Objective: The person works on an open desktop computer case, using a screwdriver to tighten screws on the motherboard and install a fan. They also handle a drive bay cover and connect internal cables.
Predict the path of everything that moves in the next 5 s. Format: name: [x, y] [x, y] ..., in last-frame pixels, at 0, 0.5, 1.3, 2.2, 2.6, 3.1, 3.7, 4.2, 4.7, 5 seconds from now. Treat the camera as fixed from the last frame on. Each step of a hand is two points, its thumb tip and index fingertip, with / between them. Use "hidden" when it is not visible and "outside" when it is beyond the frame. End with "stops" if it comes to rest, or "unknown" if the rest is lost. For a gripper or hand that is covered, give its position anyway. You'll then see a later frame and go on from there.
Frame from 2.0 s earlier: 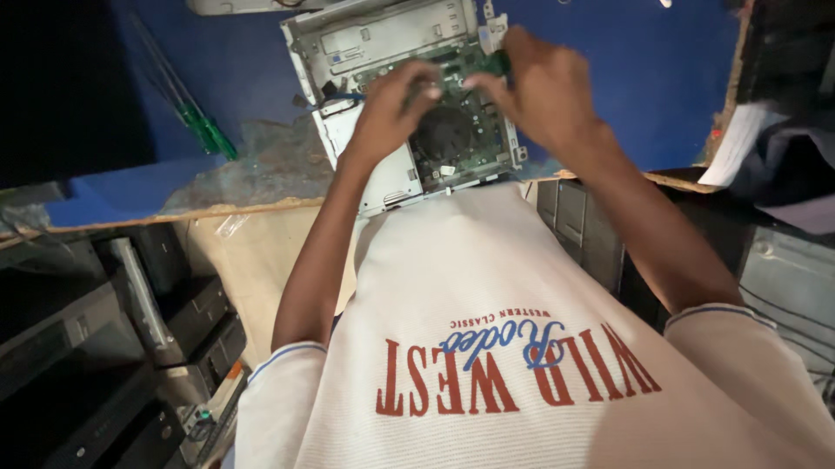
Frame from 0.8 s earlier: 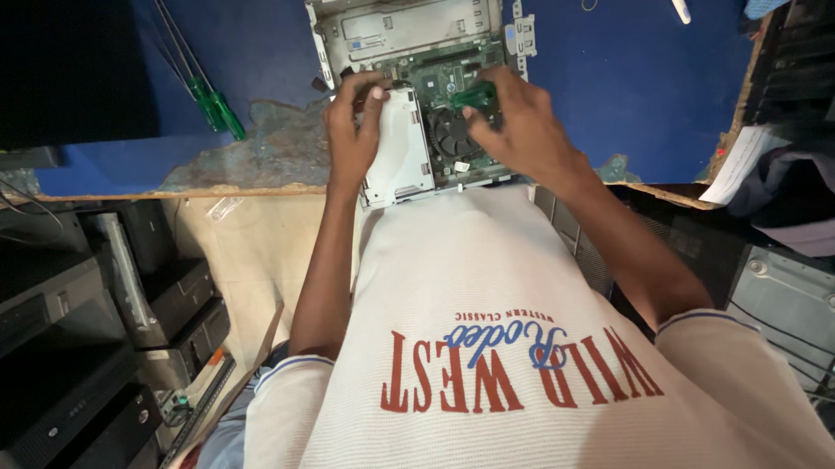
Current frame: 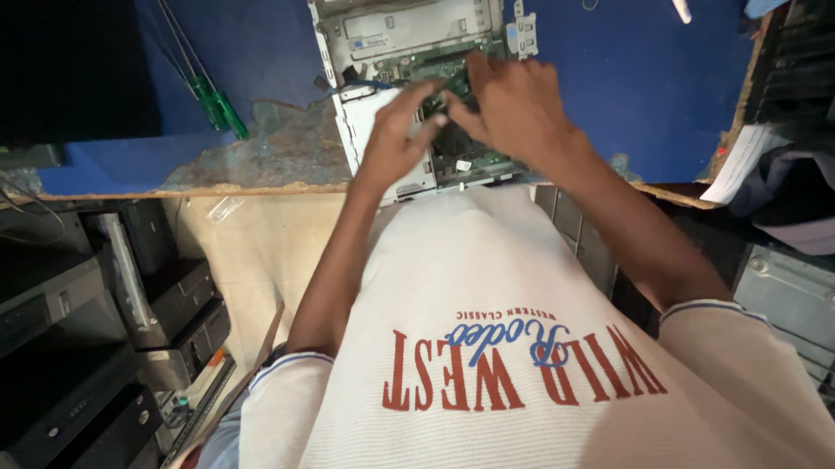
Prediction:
green-handled screwdriver: [453, 86] [438, 95] hidden [449, 85] [444, 93] hidden hidden hidden hidden [434, 96]
left hand: [435, 122]/[434, 86] [445, 105]/[450, 81] [447, 112]/[444, 97] [450, 111]/[451, 82] [446, 111]/[454, 76] [441, 114]/[445, 84] [443, 106]/[443, 82] [446, 111]/[443, 77] [446, 109]/[444, 84] [440, 109]/[437, 76]
right hand: [447, 105]/[478, 84] [471, 105]/[436, 74] [472, 121]/[425, 95] [446, 98]/[469, 76] [446, 107]/[460, 85] [469, 115]/[439, 86] [455, 105]/[446, 75] [447, 97]/[453, 75] [442, 101]/[452, 74] [453, 111]/[445, 80]

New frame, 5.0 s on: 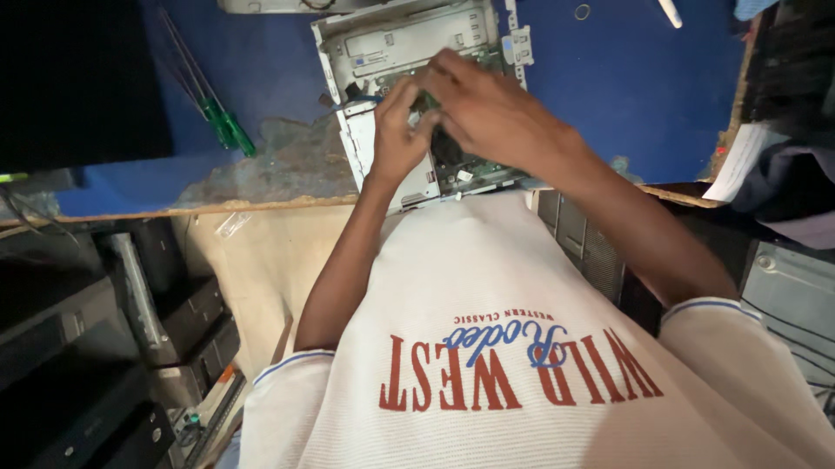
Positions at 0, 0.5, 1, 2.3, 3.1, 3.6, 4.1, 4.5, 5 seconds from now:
green-handled screwdriver: [425, 100] [428, 103] [424, 112] [430, 104] hidden hidden [437, 97] [440, 97] [452, 95]
left hand: [433, 113]/[428, 81] [429, 116]/[432, 87] [431, 117]/[432, 90] [436, 114]/[443, 85] [436, 121]/[442, 103] [438, 119]/[440, 110] [443, 117]/[442, 104] [444, 118]/[447, 95] [449, 107]/[452, 91]
right hand: [443, 114]/[433, 84] [442, 120]/[431, 91] [449, 127]/[433, 96] [450, 114]/[448, 88] [428, 110]/[452, 84] [452, 122]/[456, 102] [469, 125]/[433, 96] [435, 108]/[461, 84] [449, 91]/[471, 73]

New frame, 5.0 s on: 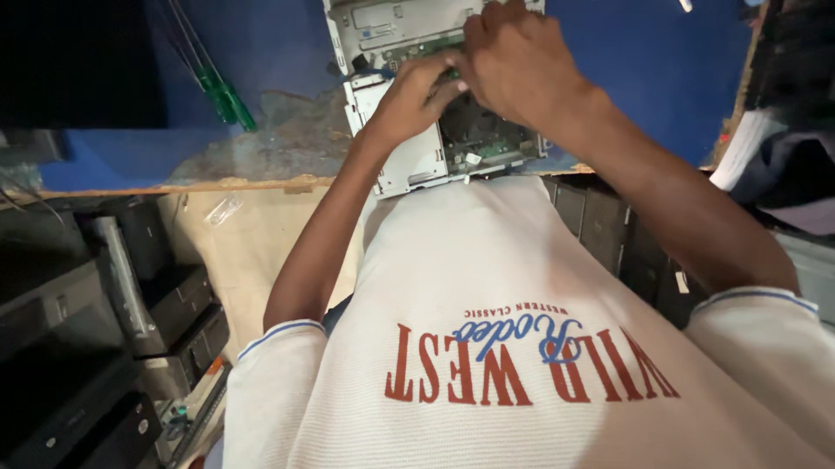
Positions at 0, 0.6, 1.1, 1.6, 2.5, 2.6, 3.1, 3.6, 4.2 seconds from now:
green-handled screwdriver: [454, 73] [444, 68] [456, 72] [550, 133] [520, 115] [522, 115] [524, 111] [529, 110] [524, 116]
left hand: [451, 86]/[454, 69] [447, 90]/[452, 60] [456, 96]/[455, 65] [440, 117]/[441, 88] [520, 129]/[530, 99] [515, 125]/[529, 94] [515, 125]/[520, 97] [517, 128]/[530, 89] [521, 127]/[521, 100]
right hand: [451, 68]/[474, 49] [460, 81]/[467, 57] [472, 86]/[469, 65] [568, 144]/[573, 126] [517, 127]/[539, 112] [524, 130]/[535, 101] [516, 118]/[552, 106] [522, 117]/[550, 109] [515, 117]/[542, 107]

